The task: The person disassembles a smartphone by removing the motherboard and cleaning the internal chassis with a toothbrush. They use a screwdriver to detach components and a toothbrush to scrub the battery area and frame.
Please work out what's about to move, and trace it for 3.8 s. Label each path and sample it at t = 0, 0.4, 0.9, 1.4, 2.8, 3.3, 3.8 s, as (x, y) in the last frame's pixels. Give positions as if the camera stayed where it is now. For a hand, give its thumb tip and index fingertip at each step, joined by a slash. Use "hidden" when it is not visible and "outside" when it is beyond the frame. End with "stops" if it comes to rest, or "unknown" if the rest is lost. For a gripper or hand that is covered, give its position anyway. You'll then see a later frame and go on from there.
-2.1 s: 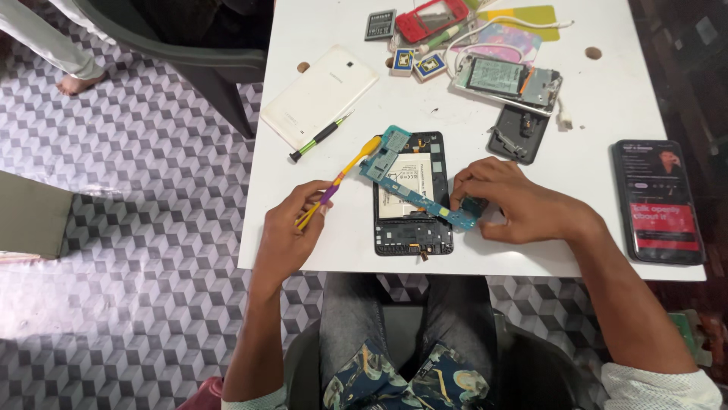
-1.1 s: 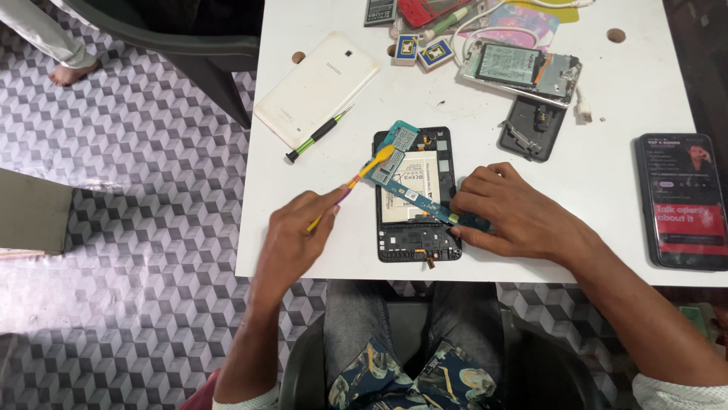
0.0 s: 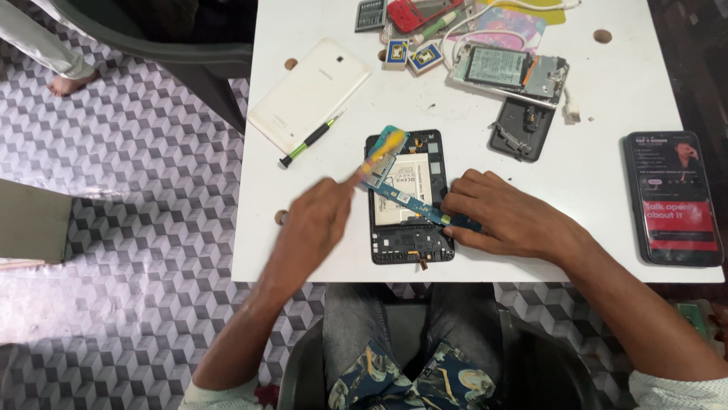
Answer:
yellow and purple toothbrush: (361, 173) (361, 188) (347, 193) (356, 199) (372, 231) (388, 244) (379, 230)
left hand: (349, 194)/(359, 168) (346, 209)/(356, 178) (331, 224)/(337, 198) (344, 232)/(352, 203) (358, 265)/(367, 242) (369, 277)/(377, 252) (361, 276)/(362, 243)
right hand: (448, 235)/(451, 216) (447, 235)/(450, 217) (447, 236)/(453, 218) (447, 234)/(454, 217) (445, 235)/(452, 217) (446, 233)/(458, 214) (450, 250)/(452, 208)

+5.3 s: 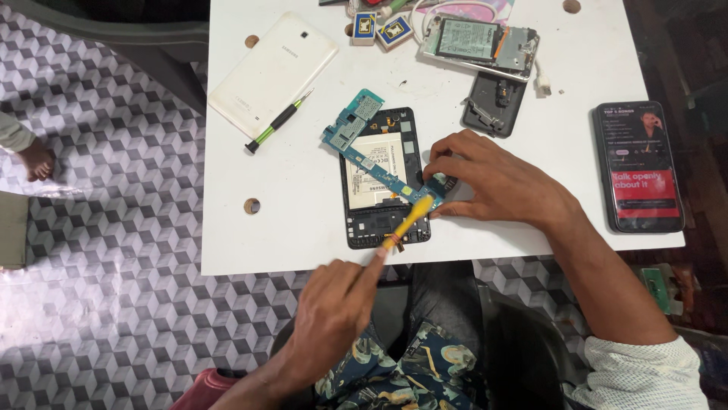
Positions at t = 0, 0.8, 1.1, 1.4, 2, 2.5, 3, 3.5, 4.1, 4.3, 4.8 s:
yellow and purple toothbrush: (389, 243) (353, 215) (363, 226) (383, 232) (381, 231) (394, 220) (393, 232) (401, 224) (418, 215) (386, 220) (302, 190)
blue-green motherboard: (379, 173) (380, 159) (376, 151) (375, 155) (376, 153) (378, 154) (378, 153) (378, 154) (378, 151) (379, 153) (389, 133)
left hand: (364, 272)/(372, 247) (337, 253)/(340, 223) (347, 260)/(353, 230) (356, 267)/(367, 236) (357, 266)/(367, 236) (367, 263)/(379, 228) (371, 267)/(383, 235) (375, 258)/(387, 231) (392, 248)/(410, 218) (366, 258)/(380, 224) (286, 221)/(287, 195)
right hand: (438, 220)/(429, 175) (438, 210)/(427, 164) (431, 215)/(421, 179) (433, 211)/(421, 177) (432, 213)/(423, 178) (430, 212)/(423, 179) (432, 210)/(423, 178) (431, 208)/(421, 177) (429, 213)/(412, 155) (429, 214)/(409, 153) (436, 204)/(420, 157)

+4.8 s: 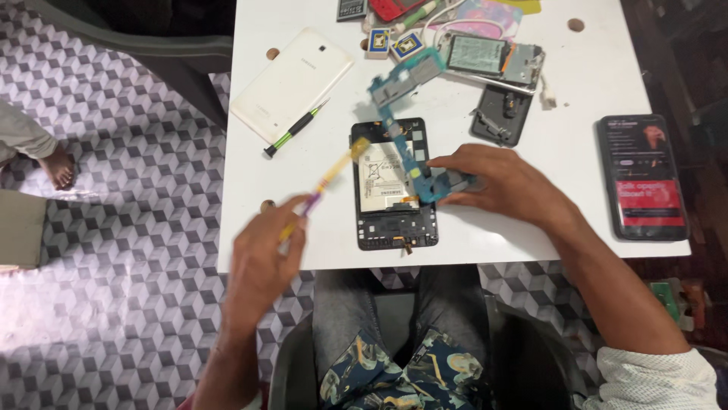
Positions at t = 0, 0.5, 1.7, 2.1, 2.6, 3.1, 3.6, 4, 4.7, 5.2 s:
yellow and purple toothbrush: (318, 191) (320, 157) (308, 137) stops
blue-green motherboard: (400, 141) (450, 80) (434, 93) (420, 126) (446, 88) (436, 95) (430, 86) stops
green and black screwdriver: (296, 128) (296, 128) (302, 114) (295, 103) (298, 100) (289, 87) (289, 125) (287, 114) (301, 146) (307, 148)
left hand: (303, 221)/(305, 196) (311, 183)/(305, 167) (289, 129)/(292, 118) (282, 122)/(291, 98) (282, 128)/(296, 105) (287, 120)/(294, 97) (298, 127)/(295, 116) (286, 115)/(296, 104) (326, 140)/(332, 132) (331, 147)/(329, 136)
right hand: (445, 208)/(429, 164) (464, 162)/(473, 123) (459, 168)/(460, 130) (457, 182)/(448, 148) (469, 155)/(470, 121) (465, 158)/(464, 121) (433, 180)/(433, 121) (415, 211)/(395, 119) (436, 220)/(408, 112) (433, 223)/(402, 117)

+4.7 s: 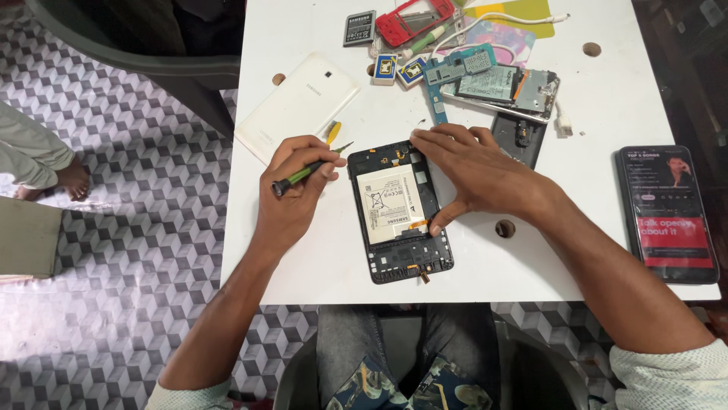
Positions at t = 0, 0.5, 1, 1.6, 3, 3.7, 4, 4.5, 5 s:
green and black screwdriver: (307, 171) (312, 170) (321, 168) (329, 168) (311, 171) stops
left hand: (332, 165)/(338, 156) (336, 171)/(335, 160) (346, 172)/(347, 158) (351, 173)/(349, 160) (335, 172)/(330, 174) (343, 176)/(332, 182) (333, 172)/(326, 181) (341, 176)/(334, 179) (339, 176)/(331, 183)

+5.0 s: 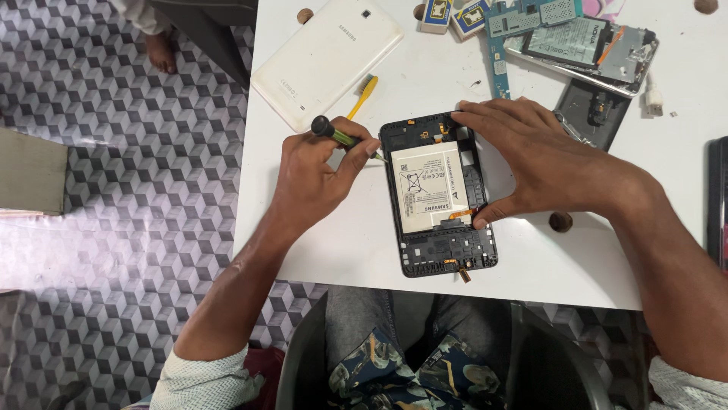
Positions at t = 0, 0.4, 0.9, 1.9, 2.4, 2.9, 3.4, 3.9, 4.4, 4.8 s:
yellow and purple toothbrush: (344, 124) (344, 124) (344, 124) (344, 124) (344, 124) (344, 124) (343, 130) (313, 109) (334, 123) (305, 113)
green and black screwdriver: (347, 140) (353, 144) (352, 145) (358, 151) (355, 155) (365, 153) (341, 168) (341, 168) (343, 139) (332, 120)
black device chassis with white battery: (438, 194) (437, 193) (437, 193) (437, 193) (437, 190) (444, 191) (445, 195) (445, 187) (451, 184) (450, 181)
left hand: (373, 144)/(363, 151) (378, 148)/(370, 149) (376, 148)/(369, 152) (381, 159)/(374, 158) (380, 161)/(374, 156) (384, 146)/(358, 166) (344, 136)/(328, 135) (304, 119)/(312, 125) (347, 138)/(329, 133) (321, 126)/(318, 106)
right hand: (484, 233)/(461, 112) (480, 236)/(461, 114) (481, 235)/(463, 113) (485, 232)/(465, 111) (485, 230)/(463, 109) (486, 230)/(449, 106) (486, 229)/(452, 109) (492, 210)/(461, 103) (473, 241)/(446, 127) (436, 246)/(436, 126)

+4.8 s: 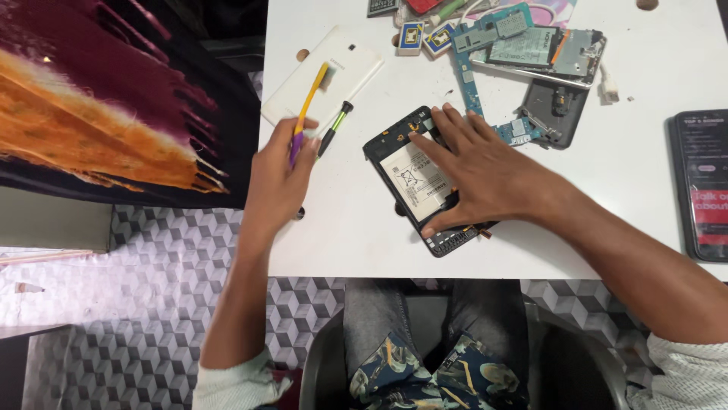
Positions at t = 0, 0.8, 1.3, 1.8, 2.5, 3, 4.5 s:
yellow and purple toothbrush: (298, 131) (300, 235) (339, 223) (347, 221) (348, 218) (351, 223) (389, 251)
left hand: (316, 142)/(313, 127) (313, 243)/(309, 222) (334, 225)/(344, 209) (345, 239)/(347, 205) (348, 236)/(350, 203) (353, 244)/(355, 213) (380, 276)/(390, 242)
right hand: (425, 239)/(417, 135) (453, 242)/(426, 136) (445, 244)/(427, 132) stops

